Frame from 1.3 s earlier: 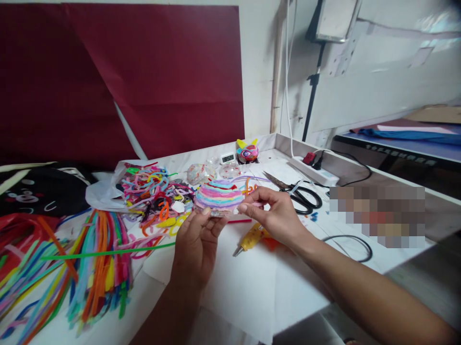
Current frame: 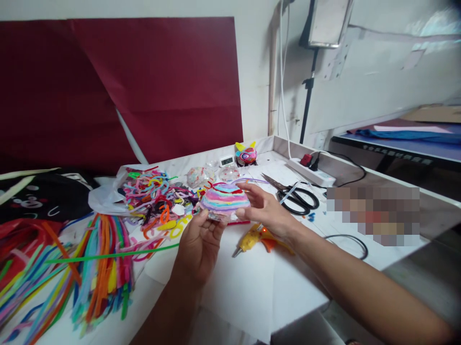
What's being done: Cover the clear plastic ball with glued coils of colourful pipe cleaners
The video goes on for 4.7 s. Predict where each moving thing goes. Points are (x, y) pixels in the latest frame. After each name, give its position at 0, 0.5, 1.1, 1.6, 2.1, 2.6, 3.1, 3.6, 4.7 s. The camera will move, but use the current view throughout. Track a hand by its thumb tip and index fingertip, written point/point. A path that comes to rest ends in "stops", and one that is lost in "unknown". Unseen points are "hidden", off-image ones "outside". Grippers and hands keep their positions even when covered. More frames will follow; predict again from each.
left hand: (207, 210)/(208, 197) (208, 210)/(209, 199) (214, 211)/(210, 197) (215, 209)/(211, 196) (222, 212)/(214, 191) (222, 211)/(214, 192) (230, 215)/(216, 190) (231, 214)/(218, 192) (229, 213)/(217, 196)
right hand: (235, 212)/(234, 187) (235, 216)/(235, 188) (233, 220)/(236, 190) (231, 221)/(237, 190) (231, 222)/(238, 190) (230, 218)/(239, 189) (229, 221)/(238, 190) (228, 222)/(239, 192) (231, 216)/(239, 192)

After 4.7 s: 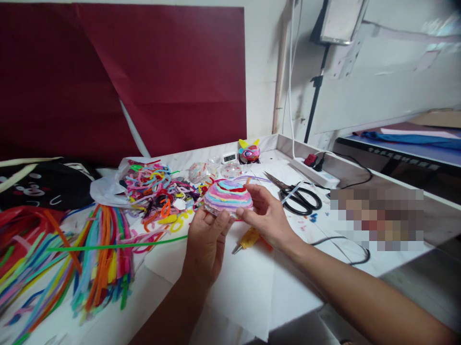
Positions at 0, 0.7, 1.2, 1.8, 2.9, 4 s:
ball covered in striped pipe cleaner coils: (228, 197) (222, 197) (219, 196) (221, 196) (216, 194) (210, 188)
yellow hot glue gun: (251, 237) (251, 237) (251, 237) (251, 237) (260, 231) (263, 221)
left hand: (231, 209)/(220, 192) (226, 205)/(215, 187) (221, 204)/(214, 192) (220, 205)/(215, 203) (206, 202)/(203, 201) (206, 200)/(201, 201)
right hand: (233, 212)/(242, 189) (234, 212)/(241, 190) (238, 212)/(242, 207) (239, 212)/(239, 211) (274, 239)/(276, 232) (290, 231)/(281, 217)

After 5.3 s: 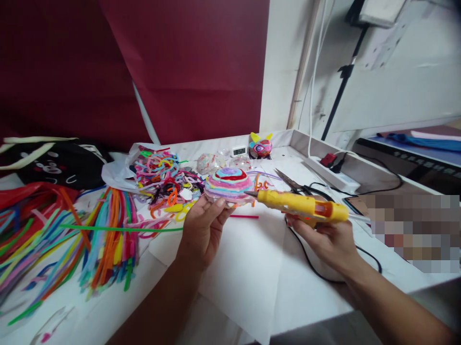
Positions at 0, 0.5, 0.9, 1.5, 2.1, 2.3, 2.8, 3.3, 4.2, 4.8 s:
ball covered in striped pipe cleaner coils: (229, 186) (241, 196) (242, 197) (251, 202) (258, 200) (259, 201) (261, 205) (259, 207) (259, 210) (249, 206)
yellow hot glue gun: (299, 206) (304, 193) (298, 193) (301, 187) (307, 184) (307, 185) (305, 185) (302, 190) (300, 196) (312, 188)
left hand: (226, 197)/(221, 187) (238, 204)/(235, 195) (238, 205)/(235, 203) (243, 209)/(227, 192) (252, 210)/(236, 196) (251, 210)/(238, 197) (259, 214)/(244, 206) (262, 217)/(240, 207) (268, 222)/(247, 203) (254, 212)/(245, 198)
right hand: (289, 220)/(290, 213) (286, 212)/(278, 207) (284, 209)/(275, 202) (287, 201)/(280, 197) (290, 199)/(283, 195) (289, 200)/(282, 196) (288, 203)/(282, 196) (284, 209)/(284, 207) (282, 211)/(282, 203) (295, 204)/(287, 197)

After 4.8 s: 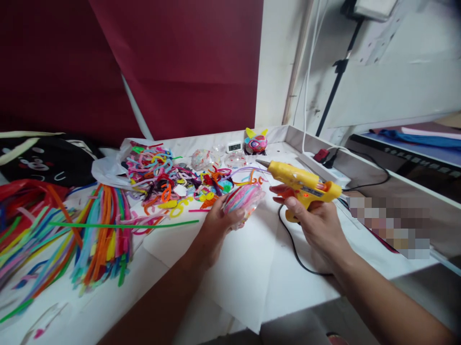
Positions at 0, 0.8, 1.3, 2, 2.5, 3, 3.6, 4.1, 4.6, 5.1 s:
ball covered in striped pipe cleaner coils: (242, 201) (237, 198) (228, 195) (225, 192) (228, 191) stops
yellow hot glue gun: (303, 183) (289, 191) (287, 187) (295, 198) (284, 217) (283, 220) (283, 220) (285, 214) (284, 218) (290, 212)
left hand: (246, 207)/(238, 194) (245, 207)/(225, 186) (239, 206)/(220, 187) (224, 193)/(224, 185) (230, 196)/(223, 184) (231, 197)/(222, 185) (232, 196)/(224, 183) stops
right hand: (286, 199)/(278, 193) (275, 209)/(270, 205) (271, 211)/(260, 206) (284, 219)/(279, 209) (281, 231)/(275, 211) (283, 235)/(277, 216) (283, 232)/(278, 215) (285, 229)/(281, 211) (288, 231)/(282, 215) (291, 227)/(286, 209)

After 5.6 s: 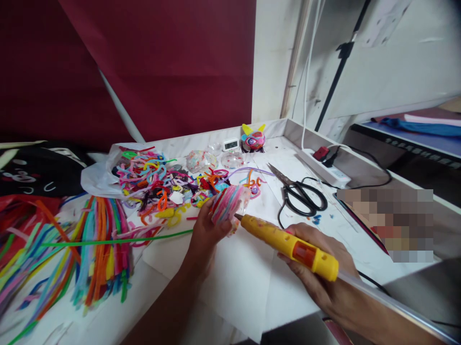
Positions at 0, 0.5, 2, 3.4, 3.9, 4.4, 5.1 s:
ball covered in striped pipe cleaner coils: (229, 206) (229, 207) (217, 199) (214, 196) (219, 199) (227, 208) (228, 208)
yellow hot glue gun: (287, 245) (292, 234) (301, 212) (270, 218) (270, 222) (262, 232) (262, 232)
left hand: (233, 217)/(221, 197) (232, 219)/(221, 196) (226, 214)/(205, 191) (222, 211)/(202, 191) (226, 216)/(208, 192) (238, 227)/(214, 194) (239, 227)/(214, 195)
right hand: (291, 257)/(284, 242) (292, 250)/(287, 231) (294, 234)/(304, 253) (274, 229)/(276, 215) (282, 216)/(281, 210) (242, 231)/(257, 206) (241, 231)/(258, 200)

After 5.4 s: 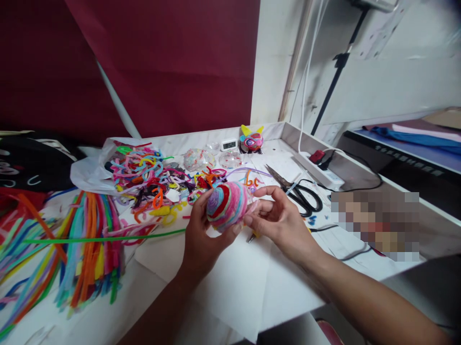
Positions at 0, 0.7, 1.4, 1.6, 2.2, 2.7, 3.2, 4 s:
left hand: (240, 225)/(215, 192) (241, 227)/(217, 194) (240, 225)/(214, 193) (240, 225)/(213, 193) (244, 225)/(219, 193) (244, 226)/(220, 193) (246, 230)/(224, 195) (243, 224)/(218, 196)
right hand: (243, 225)/(258, 197) (245, 223)/(258, 194) (246, 225)/(249, 200) (246, 225)/(250, 206) (247, 226)/(252, 210) (250, 226)/(254, 211) (249, 226)/(254, 215) (249, 225)/(245, 219)

